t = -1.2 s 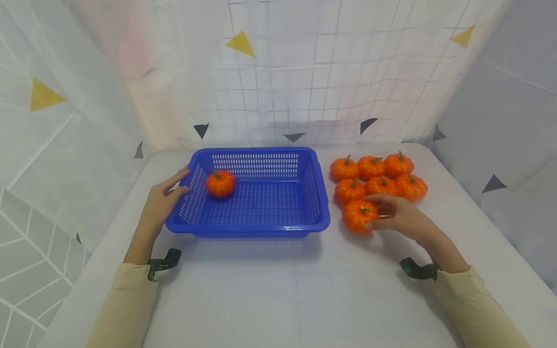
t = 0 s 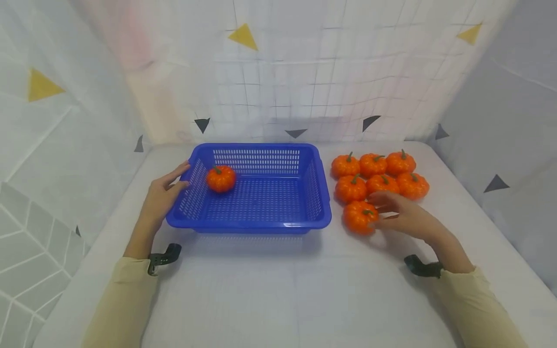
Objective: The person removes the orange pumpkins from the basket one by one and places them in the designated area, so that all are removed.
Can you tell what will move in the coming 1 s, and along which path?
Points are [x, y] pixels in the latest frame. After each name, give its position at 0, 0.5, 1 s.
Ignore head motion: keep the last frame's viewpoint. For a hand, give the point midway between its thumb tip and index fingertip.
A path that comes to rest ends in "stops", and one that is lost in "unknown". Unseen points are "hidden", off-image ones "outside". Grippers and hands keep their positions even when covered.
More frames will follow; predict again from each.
right hand: [375, 211] [365, 185] [318, 164]

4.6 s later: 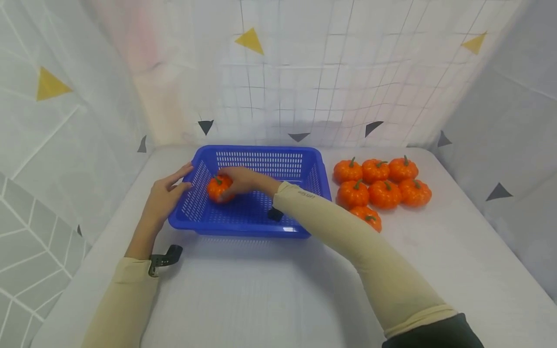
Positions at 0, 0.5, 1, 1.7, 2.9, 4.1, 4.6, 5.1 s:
small orange pumpkin: [220, 189] [224, 186] [224, 184] [235, 176] [257, 163] [300, 170] [318, 173] [335, 174]
right hand: [223, 186] [224, 183] [226, 181] [236, 173] [258, 161] [300, 167] [319, 168] [337, 169]

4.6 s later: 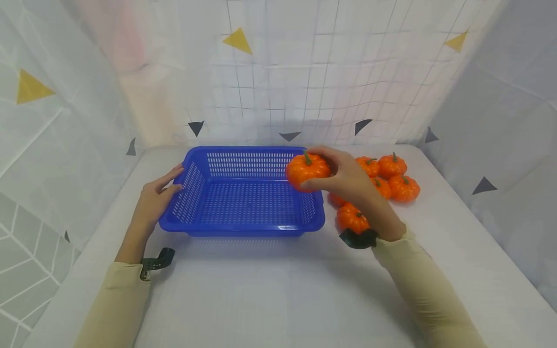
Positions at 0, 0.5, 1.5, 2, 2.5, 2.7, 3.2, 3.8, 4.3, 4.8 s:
small orange pumpkin: [308, 172] [325, 172] [363, 180] [374, 185] [383, 193] [387, 196] [388, 202] [387, 212] stops
right hand: [309, 166] [327, 167] [364, 175] [376, 179] [386, 186] [389, 189] [393, 197] [391, 209] [389, 211] [391, 204]

